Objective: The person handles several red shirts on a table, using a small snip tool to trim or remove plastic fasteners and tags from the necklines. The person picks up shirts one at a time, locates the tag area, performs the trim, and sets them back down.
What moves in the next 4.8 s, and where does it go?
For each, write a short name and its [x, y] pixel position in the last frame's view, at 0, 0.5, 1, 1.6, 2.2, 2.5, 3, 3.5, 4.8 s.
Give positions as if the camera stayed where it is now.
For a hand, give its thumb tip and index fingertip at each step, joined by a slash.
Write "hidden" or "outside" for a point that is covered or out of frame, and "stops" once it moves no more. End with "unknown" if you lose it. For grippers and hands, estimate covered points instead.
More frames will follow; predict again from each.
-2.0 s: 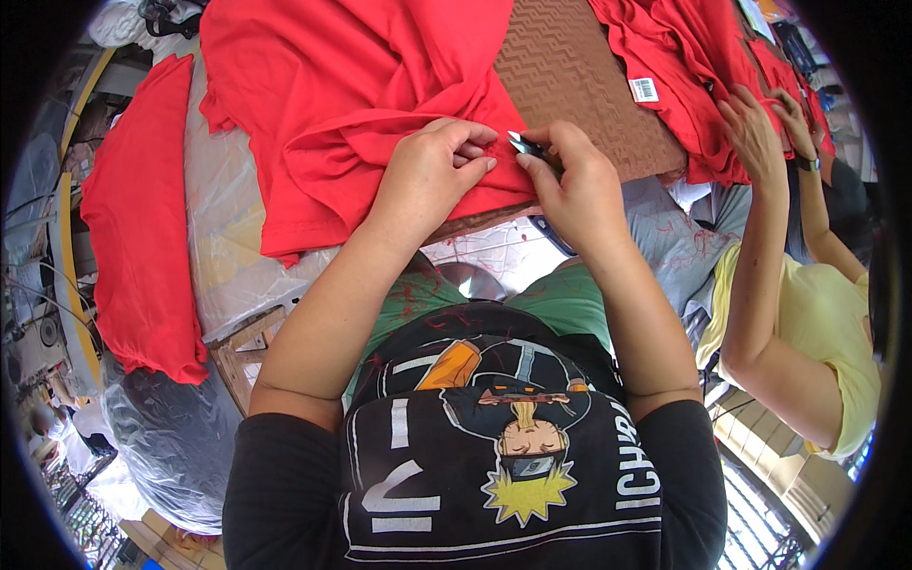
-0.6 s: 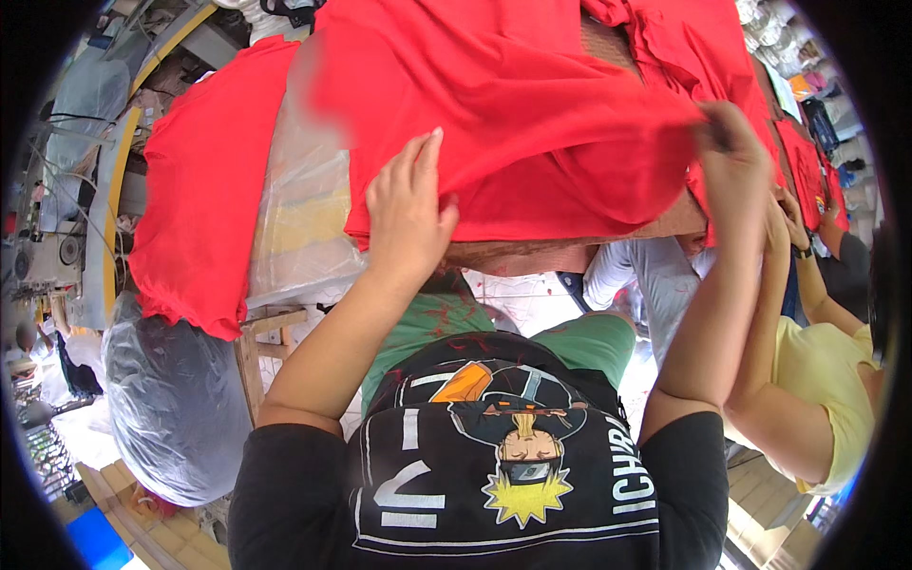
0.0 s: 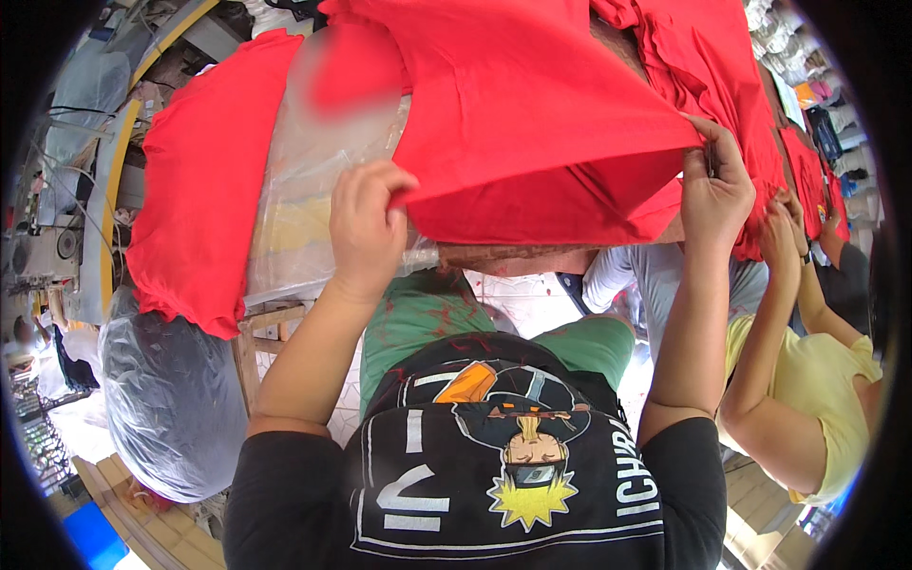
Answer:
red sleeveless shirt: [520, 114] [507, 132] [510, 113] [513, 101] [515, 106] [513, 105] [512, 103] [509, 103] [525, 99]
small thread snips: [711, 157] [679, 173] [602, 181] [569, 171] [573, 176] [573, 176] [565, 176] [550, 163] [617, 150]
left hand: [397, 208]/[412, 186] [480, 194]/[486, 180] [536, 177]/[537, 172] [518, 158]/[522, 146] [534, 195]/[510, 163] [526, 187]/[505, 172] [508, 178]/[501, 171] [510, 177]/[506, 172] [495, 202]/[504, 181]
right hand: [673, 149]/[676, 124] [650, 160]/[653, 147] [587, 179]/[587, 167] [554, 174]/[561, 163] [554, 178]/[559, 168] [554, 179]/[560, 168] [557, 183]/[563, 166] [550, 171]/[550, 158] [604, 156]/[610, 134]

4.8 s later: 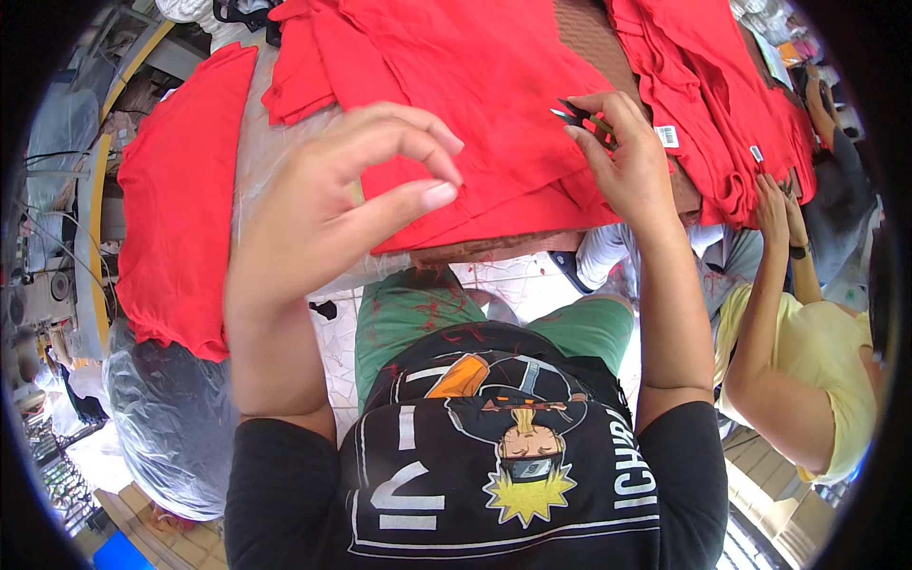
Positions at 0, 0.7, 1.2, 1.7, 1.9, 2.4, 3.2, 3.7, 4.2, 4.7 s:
red sleeveless shirt: [463, 85] [443, 85] [446, 85] [452, 102] [452, 101] [451, 99] [404, 120] [440, 111] [375, 79] [362, 64]
small thread snips: [586, 123] [667, 148] [496, 148] [468, 180] [466, 180] [471, 185] [528, 138] [717, 90] [615, 33] [551, 13]
left hand: [443, 204]/[453, 178] [345, 160]/[357, 148] [426, 180]/[436, 163] [419, 171]/[416, 165] [424, 171]/[420, 165] [434, 215]/[427, 193] [278, 277]/[347, 243] [233, 154]/[227, 127] [369, 172]/[347, 135] [368, 178]/[360, 169]
right hand: [572, 131]/[576, 106] [615, 159]/[615, 154] [476, 164]/[493, 131] [458, 193]/[463, 175] [459, 188]/[460, 172] [464, 194]/[463, 181] [517, 151]/[520, 128] [699, 96]/[709, 75] [658, 97]/[658, 87] [533, 9]/[532, 11]

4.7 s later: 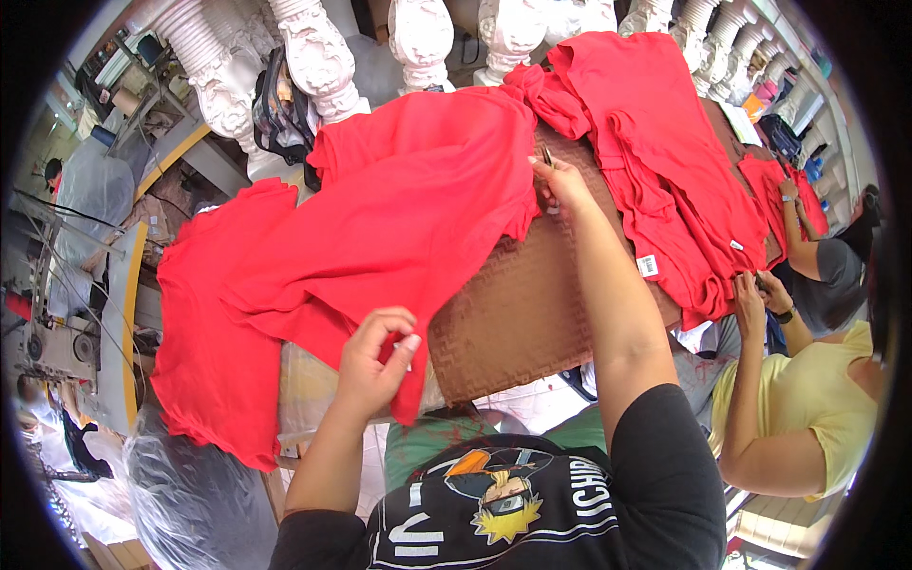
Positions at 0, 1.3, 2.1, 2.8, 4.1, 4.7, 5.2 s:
red sleeveless shirt: [399, 228] [419, 303] [417, 308] [421, 307] [420, 309] [416, 312] [414, 314]
small thread snips: [549, 161] [573, 345] [553, 392] [545, 376] [589, 328] [585, 350] [562, 351]
left hand: [412, 336]/[406, 329] outside [535, 377]/[528, 368] [513, 385]/[518, 376] [544, 350]/[557, 333] [532, 338]/[528, 338] [532, 334]/[529, 335]
right hand: [533, 159]/[532, 160] [549, 355]/[555, 337] [540, 397]/[543, 381] [547, 383]/[546, 364] [558, 343]/[560, 338] [578, 356]/[580, 338] [557, 358]/[561, 342]

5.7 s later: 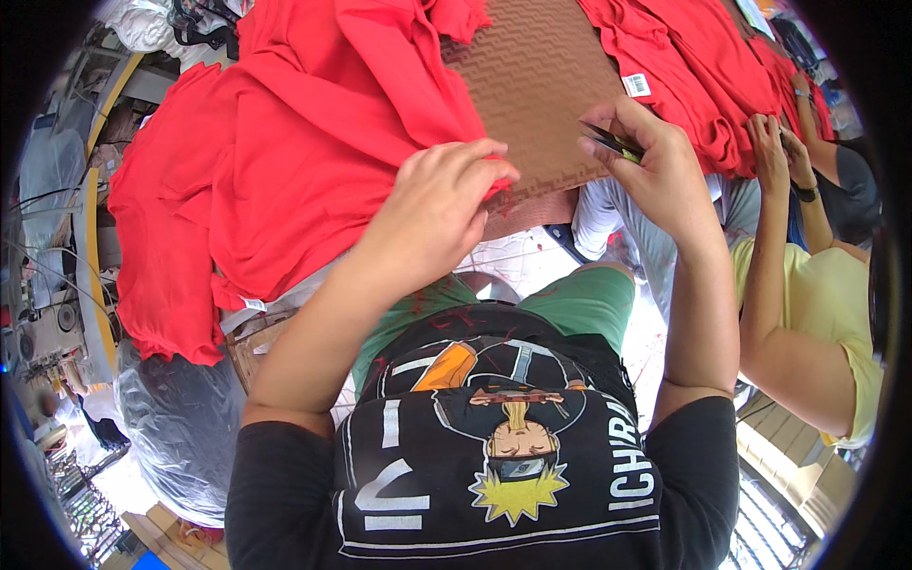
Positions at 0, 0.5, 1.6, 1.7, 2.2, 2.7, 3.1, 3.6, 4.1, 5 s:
red sleeveless shirt: [335, 142] [329, 132] [330, 136] [333, 135] [325, 140] [323, 140] [320, 134] [320, 139] [322, 142] [311, 124]
small thread snips: [613, 142] [533, 147] [550, 134] [550, 144] [539, 146] [544, 140] [552, 136] [545, 146] [526, 155] [665, 108]
left hand: [491, 199]/[513, 171] [453, 136]/[448, 107] [458, 146]/[456, 145] [458, 146]/[458, 148] [485, 157]/[483, 144] [501, 160]/[499, 146] [477, 149]/[477, 152] [479, 150]/[476, 152] [482, 151]/[477, 149] [461, 195]/[456, 201]
right hand: [590, 150]/[594, 127] [486, 154]/[494, 127] [515, 143]/[529, 99] [508, 152]/[517, 124] [506, 158]/[513, 157] [513, 159]/[520, 149] [534, 155]/[541, 123] [535, 163]/[537, 142] [524, 167]/[525, 145] [644, 125]/[645, 101]

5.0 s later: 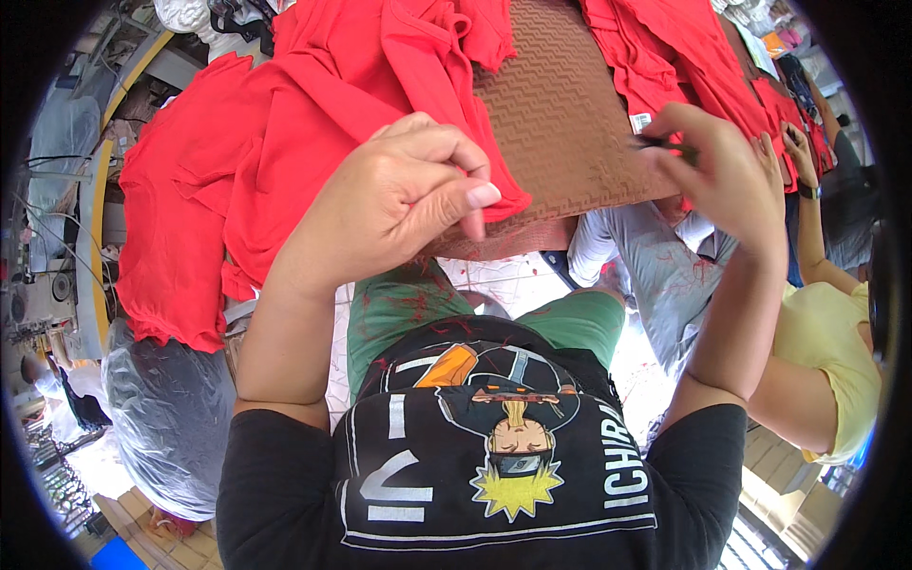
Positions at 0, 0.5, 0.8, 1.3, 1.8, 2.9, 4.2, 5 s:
red sleeveless shirt: [356, 128] [354, 134] [355, 122] [360, 134] [359, 140] [357, 140] [362, 150] [363, 131]
small thread snips: [667, 145] [551, 164] [567, 119] [574, 133] [534, 175] [532, 165] [586, 133] [577, 81]
left hand: [486, 209]/[478, 215] [486, 179]/[492, 165] [478, 195]/[487, 183] [492, 177]/[496, 139] [484, 172]/[490, 137] [475, 166]/[475, 135] [528, 274]/[531, 261] [329, 266]/[359, 251]
right hand: [647, 160]/[649, 138] [527, 171]/[538, 177] [522, 120]/[519, 134] [533, 135]/[525, 140] [529, 174]/[522, 147] [519, 175]/[529, 153] [554, 138]/[573, 111] [547, 71]/[552, 67]

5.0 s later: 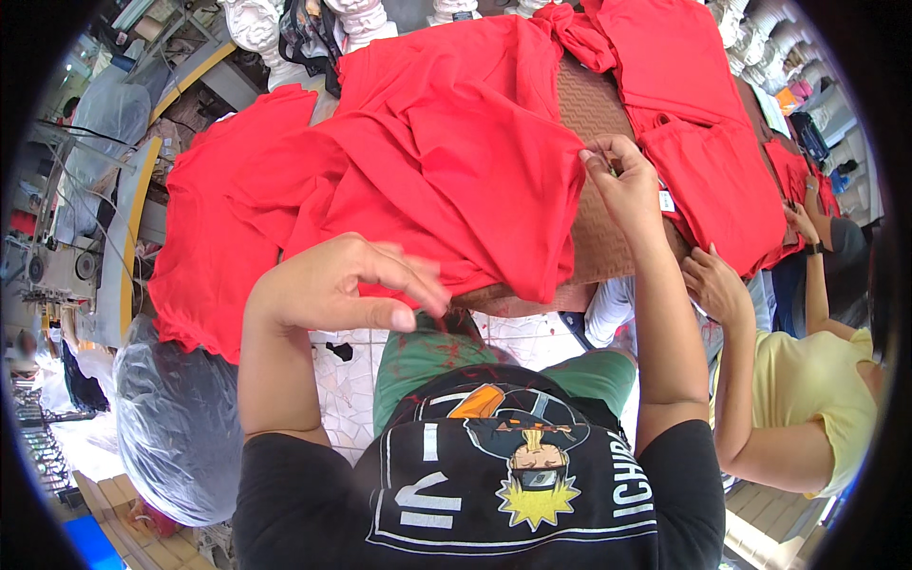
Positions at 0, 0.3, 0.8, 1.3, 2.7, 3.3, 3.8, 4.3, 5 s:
red sleeveless shirt: [435, 192] [427, 227] [486, 159] outside [511, 165] [498, 163] [493, 153] [489, 163] [488, 162]
small thread snips: [610, 161] [597, 156] [841, 124] [748, 103] [610, 236] [574, 245] [549, 236] [550, 239] [547, 246]
left hand: [411, 307]/[429, 298] [498, 134]/[527, 103] [296, 96]/[282, 71] [316, 74]/[250, 19] [557, 219]/[555, 215] [549, 221]/[550, 217] [512, 233]/[509, 221] [511, 258]/[509, 248] [513, 239]/[511, 233]
right hand: [586, 150]/[590, 146] [571, 157]/[577, 157] [766, 95]/[767, 71] [753, 104]/[763, 75] [595, 234]/[606, 213] [573, 252]/[572, 237] [540, 242]/[538, 226] [542, 246]/[539, 229] [543, 254]/[541, 237]

